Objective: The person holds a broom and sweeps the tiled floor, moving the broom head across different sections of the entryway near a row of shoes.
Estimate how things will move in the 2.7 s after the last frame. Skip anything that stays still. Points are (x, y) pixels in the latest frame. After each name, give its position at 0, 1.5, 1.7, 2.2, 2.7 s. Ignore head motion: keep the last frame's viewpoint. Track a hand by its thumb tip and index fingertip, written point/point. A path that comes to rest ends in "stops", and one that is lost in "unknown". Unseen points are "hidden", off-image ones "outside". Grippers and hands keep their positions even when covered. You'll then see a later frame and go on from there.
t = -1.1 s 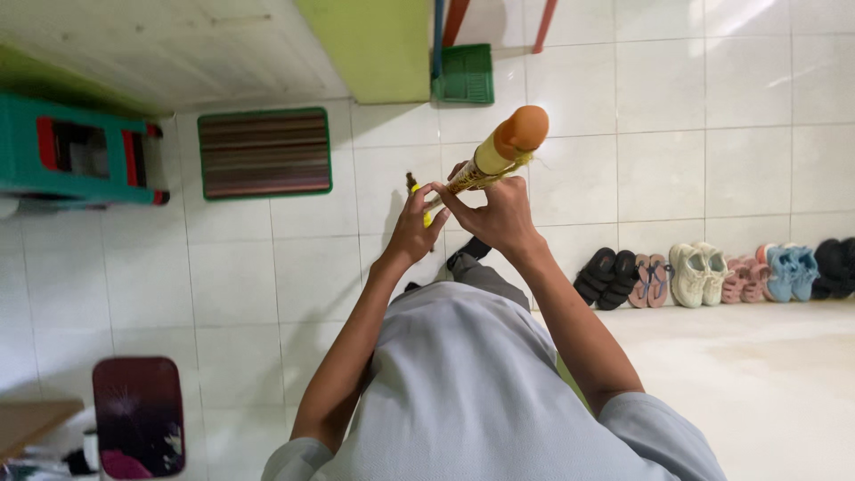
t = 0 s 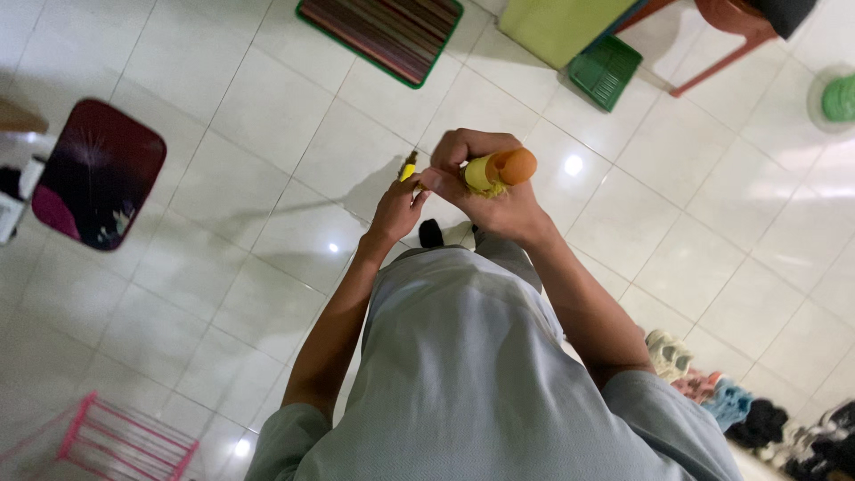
yellow broom with patterned handle and orange tip: (476, 175) (279, 160) (277, 152) (269, 138) (260, 132)
left hand: (430, 191)/(424, 183) (302, 167)/(284, 153) (306, 166)/(284, 151) (304, 151)/(279, 142) (310, 142)/(294, 130)
right hand: (424, 180)/(454, 182) (257, 149)/(280, 153) (245, 132)/(264, 135) (223, 103)/(249, 121) (190, 114)/(214, 128)

